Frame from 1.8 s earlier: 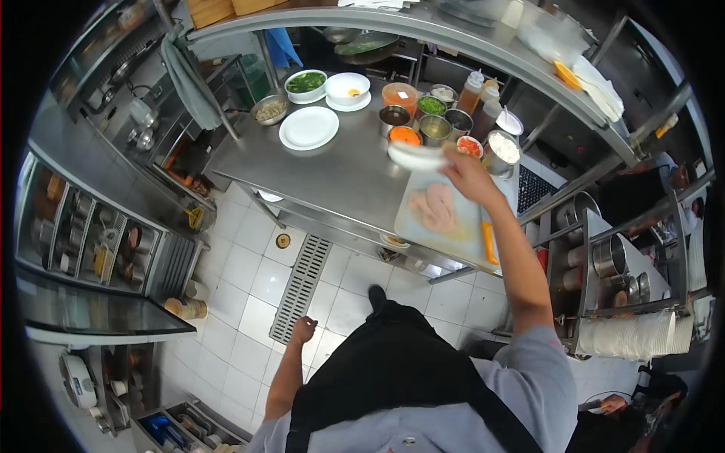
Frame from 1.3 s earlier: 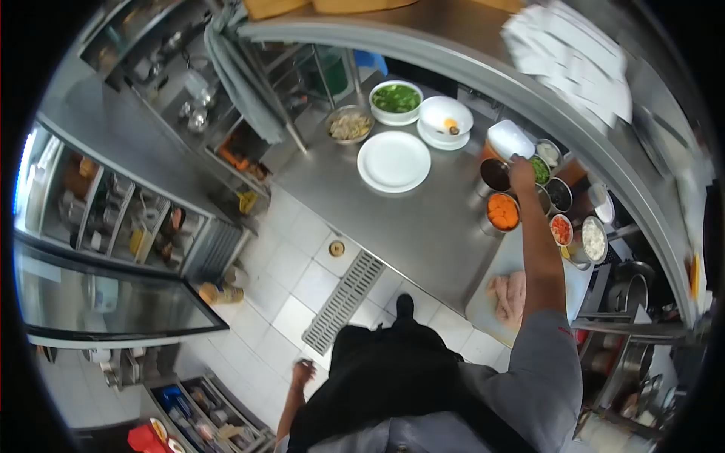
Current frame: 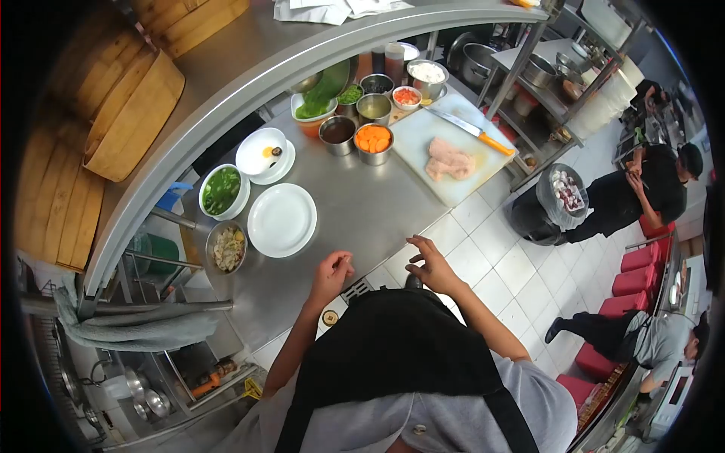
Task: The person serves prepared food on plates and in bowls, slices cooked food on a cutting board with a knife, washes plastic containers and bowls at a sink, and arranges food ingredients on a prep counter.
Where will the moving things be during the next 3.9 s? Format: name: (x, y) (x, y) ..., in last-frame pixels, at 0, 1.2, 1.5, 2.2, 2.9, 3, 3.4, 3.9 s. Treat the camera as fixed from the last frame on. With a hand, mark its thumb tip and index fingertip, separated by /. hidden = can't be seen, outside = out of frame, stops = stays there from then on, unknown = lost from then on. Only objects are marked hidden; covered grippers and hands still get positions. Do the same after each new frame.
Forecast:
small square white bowl: (314, 108) (314, 108) (317, 107) (317, 108) (374, 110) (398, 114) (528, 140) (590, 151)
left hand: (348, 259)/(351, 257) (293, 132)/(302, 137) (294, 114)/(304, 120) (299, 115)/(305, 120) (345, 115)/(353, 121) (370, 116)/(376, 122) (512, 134)/(514, 141) (579, 139)/(579, 147)
right hand: (410, 268)/(409, 240) (461, 255)/(466, 237) (458, 257)/(465, 240) (447, 263)/(454, 246) (496, 268)/(502, 255) (511, 270)/(516, 259) (578, 221)/(575, 214) (602, 167)/(599, 168)

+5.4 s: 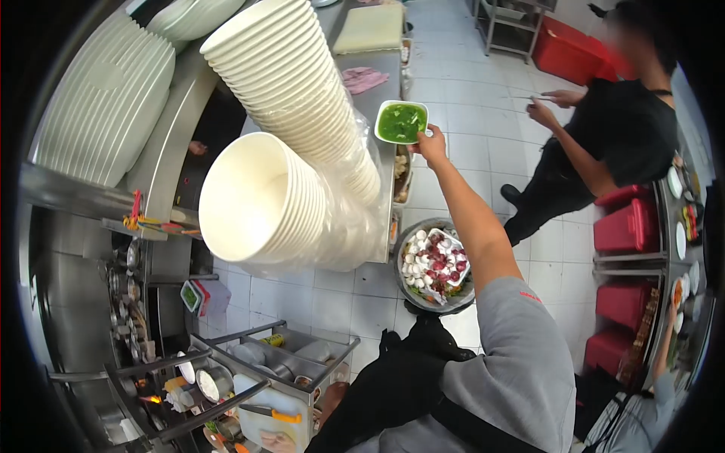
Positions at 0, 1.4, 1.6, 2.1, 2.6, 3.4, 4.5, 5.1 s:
left hand: (348, 384)/(347, 386) (385, 432)/(393, 433) (392, 449)/(403, 449) outside unknown
right hand: (418, 133)/(424, 125) (416, 283)/(419, 279) (346, 415)/(343, 411) (292, 449)/(287, 449) outside outside outside outside

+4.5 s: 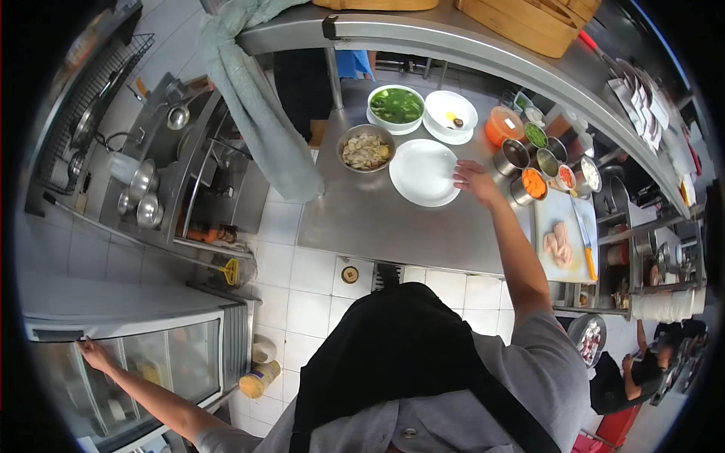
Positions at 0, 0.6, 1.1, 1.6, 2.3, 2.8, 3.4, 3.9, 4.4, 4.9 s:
round white bowl of green soup: (395, 108) (395, 108) (395, 108) hidden hidden hidden (439, 183) (483, 397) outside outside
left hand: (83, 333)/(73, 337) (222, 183)/(204, 165) (304, 226)/(298, 225) (354, 104)/(354, 109) (338, 114)/(336, 122) (340, 104)/(337, 110) (411, 135)/(413, 145) (508, 343)/(506, 334) outside outside
right hand: (461, 169)/(458, 163) (550, 210)/(554, 202) (450, 156)/(449, 149) (420, 142)/(429, 135) (427, 169)/(434, 162) (427, 130)/(434, 123) (478, 211)/(484, 197) outside/(512, 432) outside outside

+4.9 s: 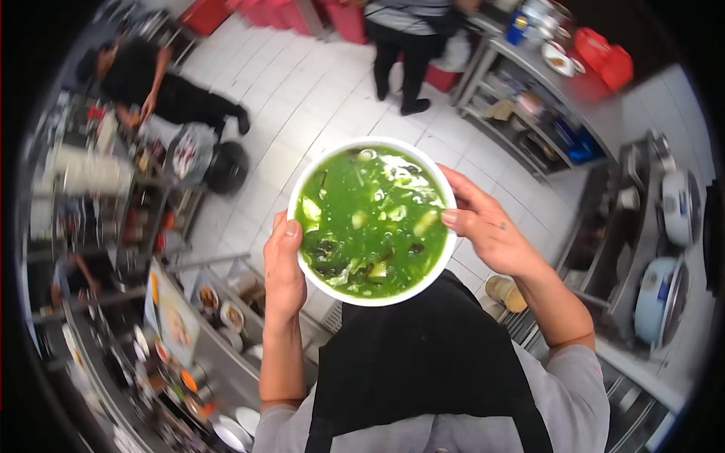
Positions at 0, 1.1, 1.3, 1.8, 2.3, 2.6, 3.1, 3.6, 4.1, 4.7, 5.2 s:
round white bowl of green soup: (372, 221) (585, 124) (606, 118) (619, 104) (618, 101) (616, 103) (616, 103) hidden hidden hidden hidden
left hand: (292, 225)/(311, 215) (551, 97)/(551, 104) (574, 95)/(574, 97) (589, 89)/(588, 92) (589, 105)/(582, 94) (469, 166)/(458, 168) (400, 322)/(394, 329) outside outside outside/(299, 451) outside/(286, 452)
right hand: (445, 214)/(431, 169) (596, 163)/(596, 153) (613, 150)/(612, 142) (626, 125)/(621, 118) (628, 120)/(622, 113) (646, 126)/(646, 123) (490, 191)/(487, 185) (402, 195)/(403, 191) (282, 267)/(283, 264) (264, 326)/(268, 321) (259, 350)/(262, 349)

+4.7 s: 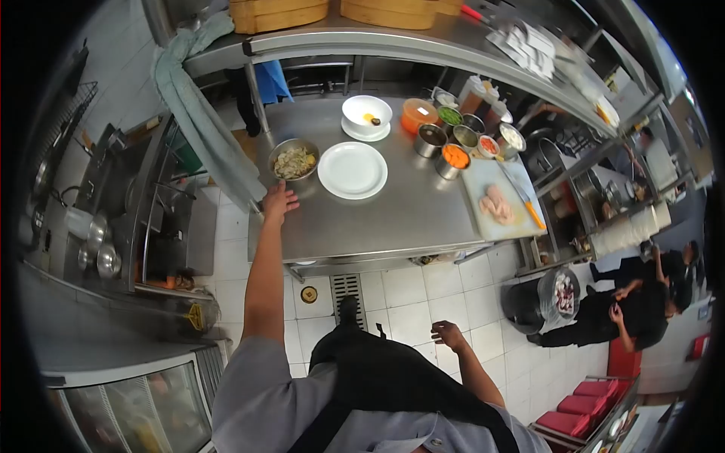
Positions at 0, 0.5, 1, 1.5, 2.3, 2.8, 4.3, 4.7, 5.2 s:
pink wiping cloth: (496, 204) (496, 204) (492, 199) (429, 219) (337, 93) (318, 107) (288, 141) (435, 199) (404, 213)
steel bowl of chopped food: (294, 161) (294, 161) (294, 161) (294, 161) (296, 134) (288, 174) (276, 177) (277, 149) (287, 97)
left hand: (283, 181)/(284, 187) (291, 161)/(293, 162) (357, 243)/(357, 243) (222, 215)/(222, 210) (303, 157)/(290, 147) (298, 200)/(285, 193) (292, 205)/(279, 199) (290, 172)/(279, 163) (242, 250)/(246, 246)
right hand: (431, 326)/(430, 326) (421, 298)/(416, 294) (500, 210)/(502, 198) (433, 239)/(429, 225) (342, 81)/(338, 71) (316, 111)/(316, 108) (300, 135)/(297, 133) (445, 197)/(441, 191) (327, 242)/(324, 234)

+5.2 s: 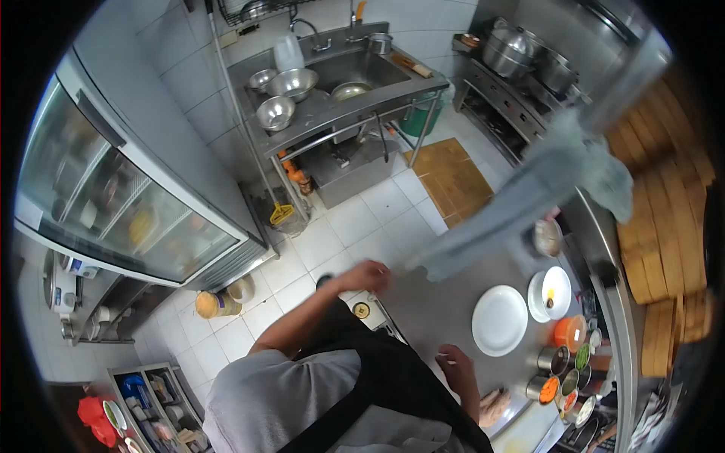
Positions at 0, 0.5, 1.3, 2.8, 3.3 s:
steel colander: (294, 83) (294, 83) (343, 60) outside outside
empty steel mixing bowl: (275, 112) (275, 112) (275, 112) (327, 72) (361, 49)
left hand: (385, 276)/(389, 274) (264, 93)/(259, 101) (317, 53)/(317, 51) (311, 79)/(305, 77) (346, 54)/(341, 50)
right hand: (438, 358)/(443, 348) (344, 210)/(348, 205) (362, 82)/(375, 59) (365, 44)/(363, 37) (374, 40)/(363, 50)

